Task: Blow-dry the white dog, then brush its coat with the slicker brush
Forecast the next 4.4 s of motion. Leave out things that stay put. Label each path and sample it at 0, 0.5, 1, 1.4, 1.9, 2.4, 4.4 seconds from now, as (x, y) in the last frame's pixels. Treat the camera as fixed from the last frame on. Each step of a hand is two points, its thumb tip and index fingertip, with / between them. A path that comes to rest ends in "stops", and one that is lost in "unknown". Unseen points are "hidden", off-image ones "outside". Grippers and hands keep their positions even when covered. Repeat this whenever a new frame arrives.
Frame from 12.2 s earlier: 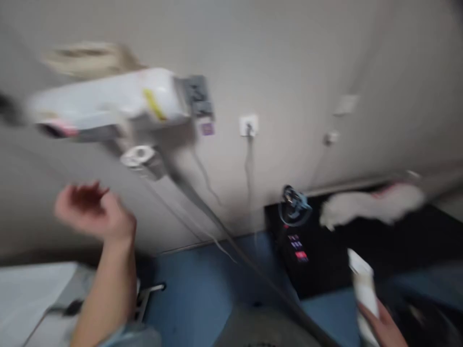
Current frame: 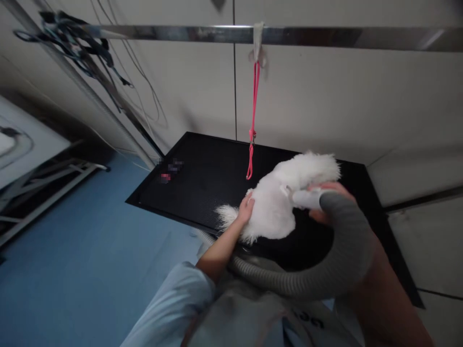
white dryer brush nozzle with grey hose: hidden (310, 265) (290, 271) (261, 240) (252, 225) (258, 224) (411, 331)
small white dog: (281, 198) (281, 196) (282, 194) (284, 191) (291, 188) (298, 192) (320, 191)

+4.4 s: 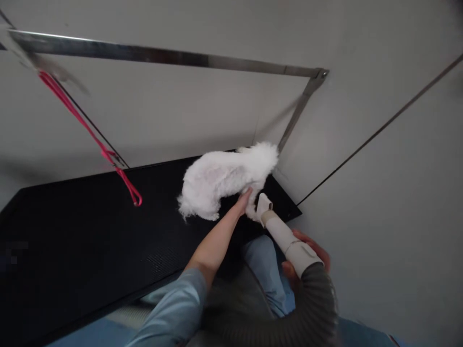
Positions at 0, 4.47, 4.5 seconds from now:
white dryer brush nozzle with grey hose: (282, 234) (247, 263) (246, 260)
left hand: (256, 189)/(259, 194) (232, 209)/(230, 217) (232, 208)/(230, 217)
right hand: (286, 265)/(308, 246) (253, 303)/(245, 296) (252, 303)/(244, 297)

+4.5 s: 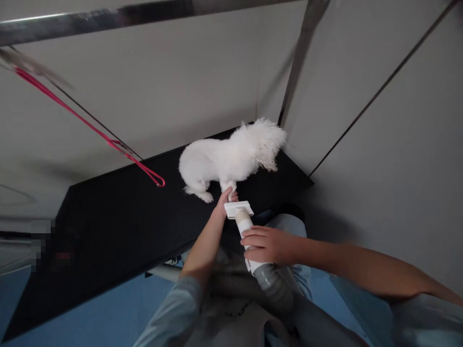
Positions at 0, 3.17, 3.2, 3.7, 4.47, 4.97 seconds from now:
white dryer brush nozzle with grey hose: (246, 229) (210, 212) (210, 212) (229, 206) (235, 199) (235, 211)
small white dog: (226, 161) (233, 158) (234, 158) (232, 149) (237, 141) (238, 142)
right hand: (251, 265)/(245, 260) (219, 225)/(213, 208) (220, 225)/(216, 206) (239, 230)/(237, 203) (242, 226)/(241, 201) (246, 239)/(244, 212)

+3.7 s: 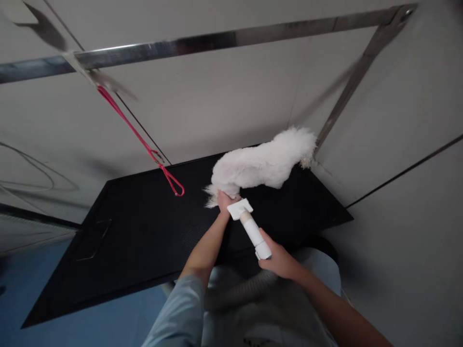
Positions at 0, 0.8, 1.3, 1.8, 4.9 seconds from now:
white dryer brush nozzle with grey hose: (252, 229) (258, 222) (259, 238) (260, 229) (250, 212)
small white dog: (259, 166) (266, 159) (268, 161) (268, 160) (190, 159)
left hand: (238, 194)/(226, 187) (239, 196)/(239, 191) (236, 193)/(244, 198) (234, 190)/(246, 196) (225, 164)/(231, 169)
right hand: (262, 261)/(261, 227) (265, 256)/(265, 225) (269, 275)/(268, 240) (271, 266)/(271, 231) (256, 245)/(258, 212)

